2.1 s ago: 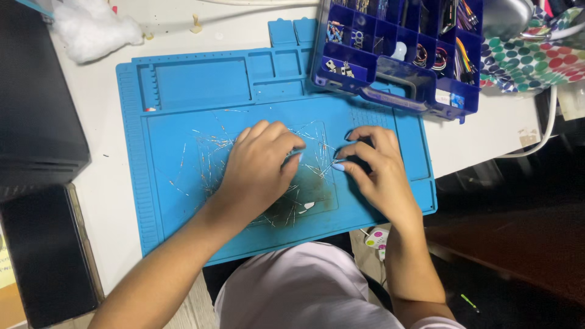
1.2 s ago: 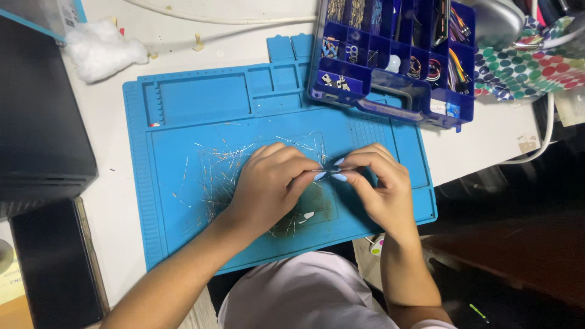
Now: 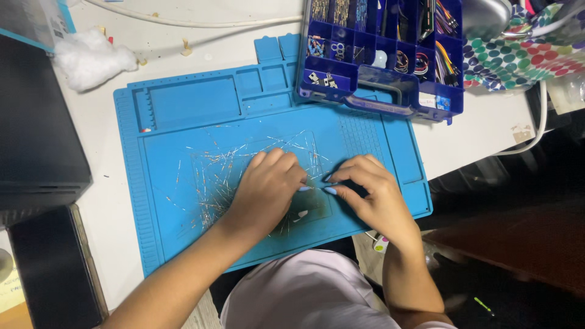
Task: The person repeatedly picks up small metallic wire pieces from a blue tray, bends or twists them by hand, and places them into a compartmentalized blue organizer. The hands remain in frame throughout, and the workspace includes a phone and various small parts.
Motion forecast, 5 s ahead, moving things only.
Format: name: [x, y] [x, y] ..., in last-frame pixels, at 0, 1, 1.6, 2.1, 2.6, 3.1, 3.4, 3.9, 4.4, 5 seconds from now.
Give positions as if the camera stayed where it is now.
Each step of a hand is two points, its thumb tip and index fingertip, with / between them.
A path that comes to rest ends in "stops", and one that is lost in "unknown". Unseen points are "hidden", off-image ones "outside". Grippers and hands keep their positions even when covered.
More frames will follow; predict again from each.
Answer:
small resistor with thin wire leads: hidden hidden hidden hidden hidden hidden [315, 187] [320, 186] [334, 183] [328, 181]
left hand: [302, 180]/[300, 183] [307, 180]/[316, 172] [293, 161]/[295, 156] [293, 166]/[293, 166] [311, 185]/[304, 187] [305, 177]/[302, 183] [305, 177]/[303, 184] [315, 184]/[312, 185] [313, 181]/[318, 184] [300, 177]/[313, 179]
right hand: [330, 185]/[330, 181] [329, 178]/[327, 175] [359, 63]/[362, 64] outside [340, 111]/[336, 99] [327, 197]/[325, 185] [323, 188]/[324, 185] [325, 182]/[329, 182] [330, 185]/[331, 178] [341, 181]/[340, 181]

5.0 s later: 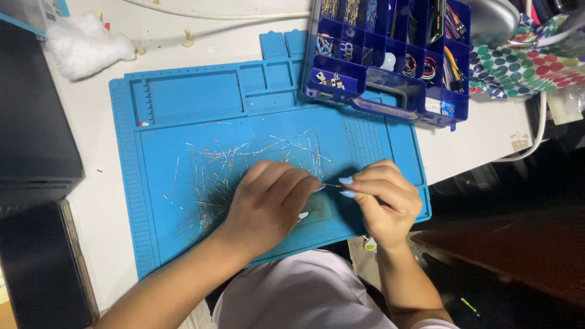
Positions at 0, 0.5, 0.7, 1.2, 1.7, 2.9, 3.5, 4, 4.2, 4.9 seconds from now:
small resistor with thin wire leads: [333, 186] [327, 194] [327, 195] [324, 197] [331, 194] hidden hidden hidden hidden hidden
small resistor with thin wire leads: hidden hidden hidden hidden hidden hidden hidden hidden [298, 172] [310, 171]
left hand: [305, 181]/[318, 183] [309, 186]/[320, 191] [301, 188]/[319, 190] [302, 192]/[320, 194] [291, 191]/[315, 193] [291, 158]/[283, 167] [260, 142]/[256, 145] [278, 179]/[273, 164] [277, 173]/[275, 172] [288, 181]/[288, 171]
right hand: [345, 186]/[344, 186] [334, 190]/[332, 194] [337, 191]/[336, 192] [333, 197]/[332, 196] [343, 195]/[344, 193] [391, 12]/[395, 16] [385, 6]/outside [323, 170]/[320, 169] [315, 179]/[312, 175] [327, 170]/[324, 168]

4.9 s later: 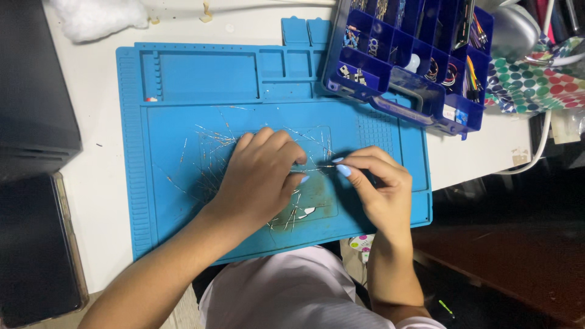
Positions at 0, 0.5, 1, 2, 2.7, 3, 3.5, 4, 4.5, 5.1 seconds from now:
small resistor with thin wire leads: [324, 165] [341, 179] [338, 188] [340, 194] [346, 194] [349, 192] hidden hidden hidden hidden
left hand: [299, 173]/[300, 164] [328, 175]/[335, 176] [329, 179]/[329, 192] [331, 206]/[334, 188] [323, 188]/[329, 192] [310, 186]/[325, 193] [304, 149]/[295, 155] [276, 132]/[264, 139] [300, 176]/[289, 161] [295, 167]/[293, 171]
right hand: [342, 166]/[339, 164] [345, 182]/[346, 174] [346, 188]/[342, 187] [348, 197]/[344, 193] [361, 194]/[359, 193] [369, 192]/[367, 191] [441, 14]/[442, 21] outside [351, 135]/[346, 124] [323, 179]/[323, 164]

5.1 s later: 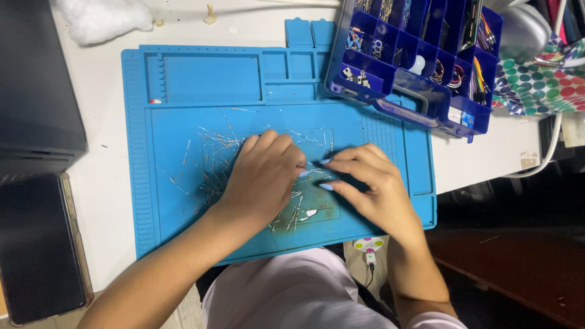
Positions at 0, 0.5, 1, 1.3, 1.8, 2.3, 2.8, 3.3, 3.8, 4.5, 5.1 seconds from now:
small resistor with thin wire leads: [314, 171] [328, 171] [339, 183] [343, 186] [344, 189] [345, 192] [337, 194] [344, 197] [351, 200] hidden hidden
left hand: [297, 169]/[294, 173] [316, 185]/[316, 162] [329, 181]/[333, 183] [334, 185]/[341, 178] [337, 191]/[338, 195] [332, 187]/[333, 191] [349, 209]/[347, 187] [344, 201]/[343, 203] [338, 199]/[339, 198] [288, 133]/[294, 120] [265, 135]/[266, 129]
right hand: [325, 182]/[325, 167] [345, 170]/[344, 171] [342, 187]/[342, 179] [351, 188]/[349, 183] [344, 192]/[341, 191] [354, 190]/[354, 188] [351, 200]/[354, 196] [344, 200]/[346, 198] [355, 201]/[362, 191] outside [381, 15]/[378, 11]

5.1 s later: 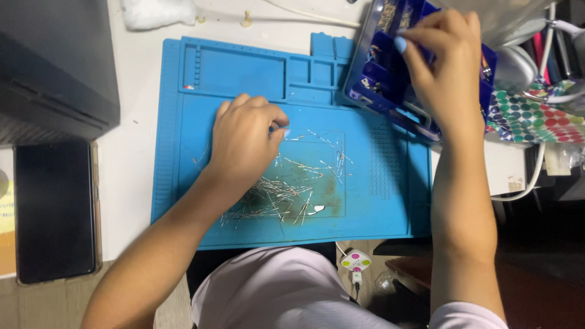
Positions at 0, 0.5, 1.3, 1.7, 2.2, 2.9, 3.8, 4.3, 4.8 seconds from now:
small resistor with thin wire leads: hidden hidden hidden hidden hidden hidden [345, 198] [339, 203] [345, 212]
left hand: [283, 133]/[285, 127] [281, 113]/[278, 117] [280, 209]/[275, 174] [291, 211]/[289, 191] [294, 196]/[298, 186] [312, 183]/[313, 188] [323, 189]/[336, 193] [316, 195]/[329, 200] [336, 208]/[338, 205]
right hand: [401, 38]/[398, 35] [279, 241]/[262, 203] [314, 206]/[306, 179] [322, 205]/[317, 179] [323, 201]/[333, 192] [336, 197]/[336, 186] [342, 204]/[345, 191] [355, 206]/[350, 202] [357, 213]/[351, 207]

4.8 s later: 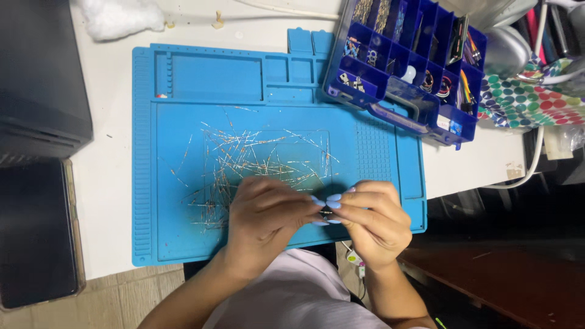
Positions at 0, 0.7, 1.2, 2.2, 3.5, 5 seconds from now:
left hand: [317, 209]/[317, 206] [303, 210]/[302, 210] [253, 198]/[253, 198] [154, 193]/[139, 188] [77, 203]/outside [221, 179]/[209, 175]
right hand: [339, 213]/[334, 207] [341, 211]/[334, 209] outside [254, 203]/[232, 162] [268, 222]/[253, 179] [260, 220]/[247, 180]

